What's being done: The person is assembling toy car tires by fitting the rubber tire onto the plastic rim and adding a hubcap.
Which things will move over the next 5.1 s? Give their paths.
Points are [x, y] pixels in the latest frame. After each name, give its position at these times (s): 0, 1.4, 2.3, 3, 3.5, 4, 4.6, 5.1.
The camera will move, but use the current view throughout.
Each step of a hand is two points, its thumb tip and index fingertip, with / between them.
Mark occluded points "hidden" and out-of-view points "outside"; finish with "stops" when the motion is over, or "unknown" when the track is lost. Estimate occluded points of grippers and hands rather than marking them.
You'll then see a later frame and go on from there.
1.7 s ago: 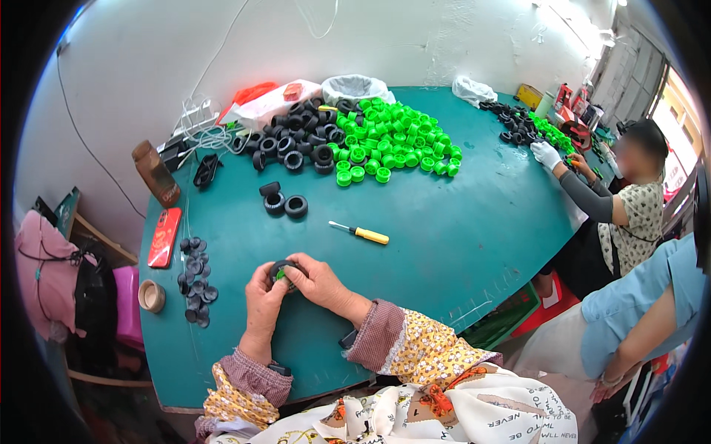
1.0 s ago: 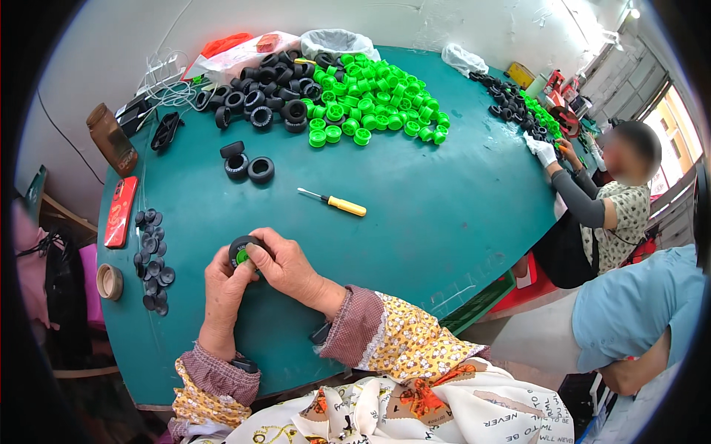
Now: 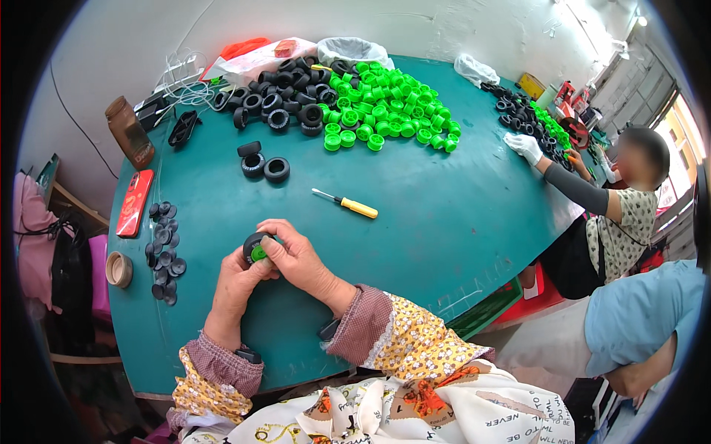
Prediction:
black toy tire with green rim: [260, 250] [260, 253] [257, 256] [256, 255] [252, 247] [250, 256] [247, 252] [232, 239]
left hand: [268, 257]/[270, 248] [264, 259]/[265, 254] [275, 259]/[277, 252] [269, 260]/[272, 258] [268, 252]/[270, 248] [263, 260]/[266, 257] [260, 254]/[263, 256] [236, 240]/[242, 232]
right hand: [264, 240]/[261, 230] [256, 249]/[259, 245] [260, 240]/[255, 247] [259, 243]/[253, 248] [261, 233]/[254, 241] [249, 248]/[245, 248] [243, 234]/[242, 239] [243, 224]/[242, 230]

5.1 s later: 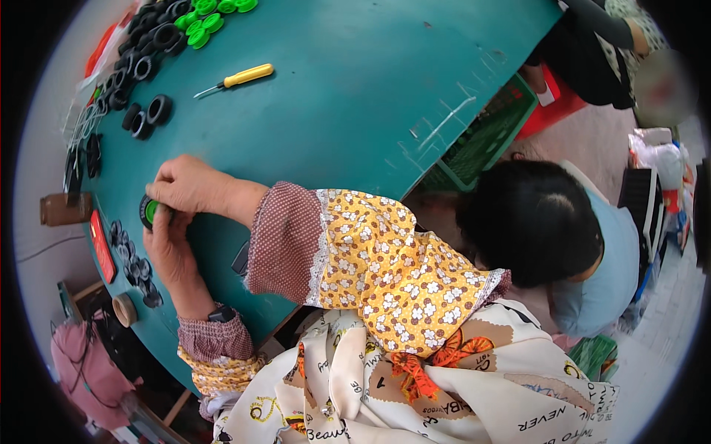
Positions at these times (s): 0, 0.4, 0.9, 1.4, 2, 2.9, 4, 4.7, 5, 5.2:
black toy tire with green rim: [153, 211] [153, 220] [154, 212] [164, 204] [173, 198] [169, 203] [164, 203] [162, 204] [159, 207] [164, 203]
left hand: [155, 209]/[160, 196] [145, 221]/[151, 204] [153, 222]/[157, 207] [162, 208]/[167, 192] [183, 194]/[188, 186] [181, 198]/[187, 192] [175, 196]/[179, 185] [160, 202]/[171, 191] stops
right hand: [149, 191]/[159, 193] [150, 203]/[160, 201] [151, 206]/[159, 203] [157, 188]/[157, 188] [160, 174]/[165, 194] [152, 184]/[163, 199] [154, 177]/[161, 196] [154, 181]/[160, 199] [150, 186]/[155, 202] [159, 177]/[159, 194]

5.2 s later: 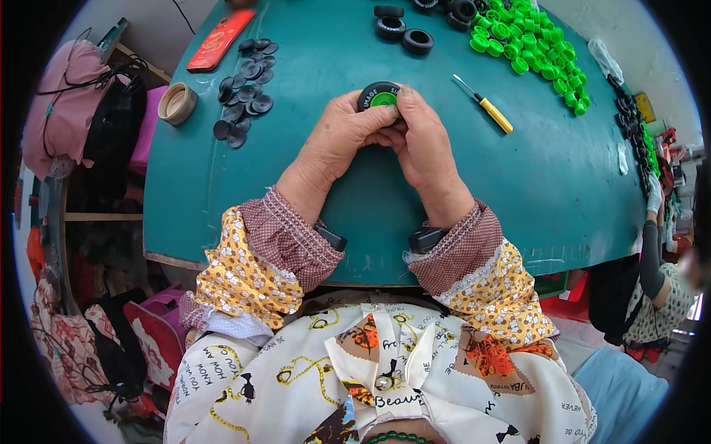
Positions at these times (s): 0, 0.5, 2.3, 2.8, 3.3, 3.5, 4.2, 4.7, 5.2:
black toy tire with green rim: [381, 102] [371, 93] [377, 101] [372, 101] [382, 88] [371, 87] [371, 80] [368, 81] [346, 90]
left hand: [396, 105]/[400, 104] [374, 85]/[389, 90] [364, 88]/[376, 96] [357, 85]/[369, 96] [356, 76]/[376, 84] [352, 86]/[375, 78] [345, 86]/[363, 76] [338, 77]/[355, 80] [339, 83]/[344, 79]
right hand: [409, 88]/[380, 90] [402, 82]/[378, 89] [382, 100]/[377, 100] [381, 102]/[375, 99] [378, 111]/[388, 79] [376, 119]/[386, 78] [381, 110]/[395, 75] [384, 108]/[390, 81] [469, 94]/[475, 80]

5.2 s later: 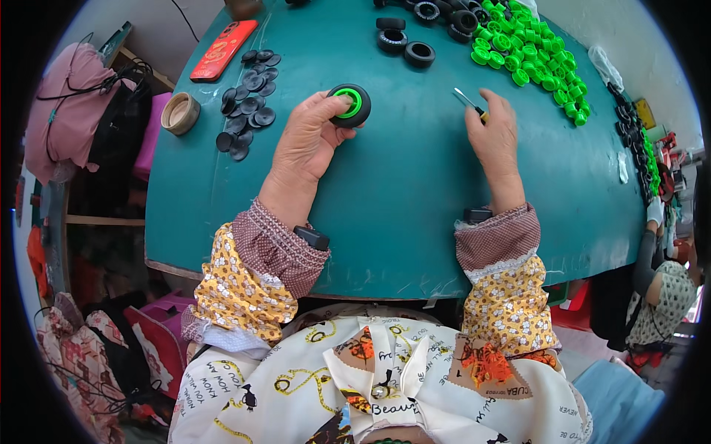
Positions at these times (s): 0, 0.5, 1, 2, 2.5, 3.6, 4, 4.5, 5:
black toy tire with green rim: [349, 104] [349, 107] [354, 100] [355, 119] [354, 116] [361, 130] [369, 124] [361, 126] [365, 130]
yellow-handled screwdriver: [482, 114] [466, 120] [404, 123] [398, 160] [401, 161] [402, 163] [399, 168] [400, 167] [401, 174]
left hand: [342, 97]/[347, 93] [350, 101]/[357, 94] [368, 98]/[371, 78] [374, 125]/[372, 110] [375, 123]/[372, 107] [357, 133]/[371, 109] [370, 130]/[376, 103] [375, 137]/[376, 115] [378, 144]/[379, 126]
right hand: [471, 108]/[478, 94] [460, 116]/[462, 113] [405, 89]/[381, 81] [390, 134]/[376, 118] [392, 136]/[378, 113] [385, 149]/[372, 132] [385, 139]/[380, 118] [382, 142]/[372, 112] [386, 147]/[373, 125]

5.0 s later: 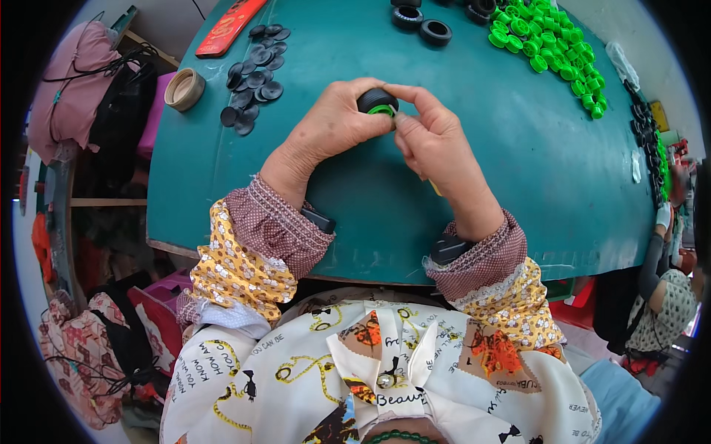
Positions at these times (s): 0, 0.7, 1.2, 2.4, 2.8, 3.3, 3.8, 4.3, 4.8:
black toy tire with green rim: [378, 105] [377, 99] [382, 105] [381, 98] [397, 89] [379, 97] [383, 93] [390, 98] [356, 75]
yellow-handled screwdriver: [416, 152] [419, 149] [415, 152] [419, 144] [430, 140] [415, 151] [420, 143] [413, 146] [501, 102]
left hand: [391, 121]/[393, 102] [395, 115]/[398, 95] [392, 118]/[393, 101] [394, 115]/[398, 94] [395, 115]/[397, 87] [395, 109]/[390, 81] [399, 106]/[395, 92] [401, 109]/[390, 104] [364, 66]/[371, 73]
right hand: [400, 124]/[387, 101] [404, 118]/[392, 100] [400, 116]/[396, 97] [405, 111]/[397, 95] [417, 105]/[406, 92] [402, 111]/[392, 97] [407, 111]/[402, 92] [407, 114]/[405, 89] [494, 101]/[494, 85]

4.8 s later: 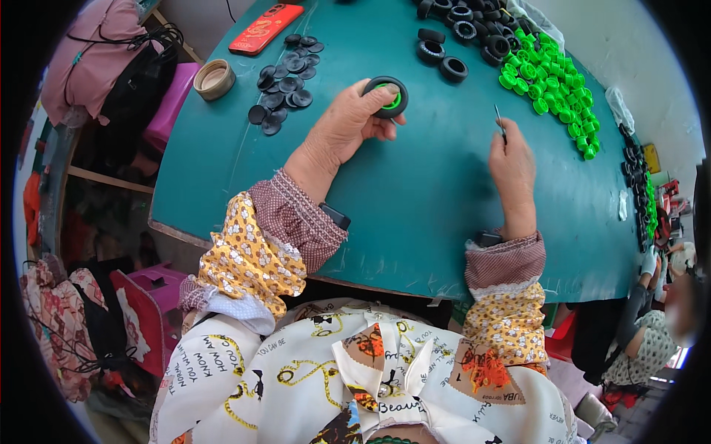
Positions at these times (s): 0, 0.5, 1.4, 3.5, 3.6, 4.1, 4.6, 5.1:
black toy tire with green rim: [384, 97] [414, 113] [431, 120] [413, 137] [411, 137] [435, 123] [421, 127] [431, 130]
yellow-handled screwdriver: [504, 138] [521, 160] stops
left hand: [394, 90]/[397, 97] [420, 101]/[424, 103] [442, 126]/[435, 121] [423, 110]/[428, 119] [420, 108]/[427, 117] [429, 112]/[434, 122] [438, 132]/[431, 126] [447, 139]/[435, 126]
right hand: [498, 136]/[500, 122] [447, 106]/[435, 103] [451, 112]/[431, 113] [392, 151]/[414, 115] [390, 149]/[413, 114] [408, 138]/[430, 103] [447, 114]/[418, 110] [457, 115]/[429, 107]

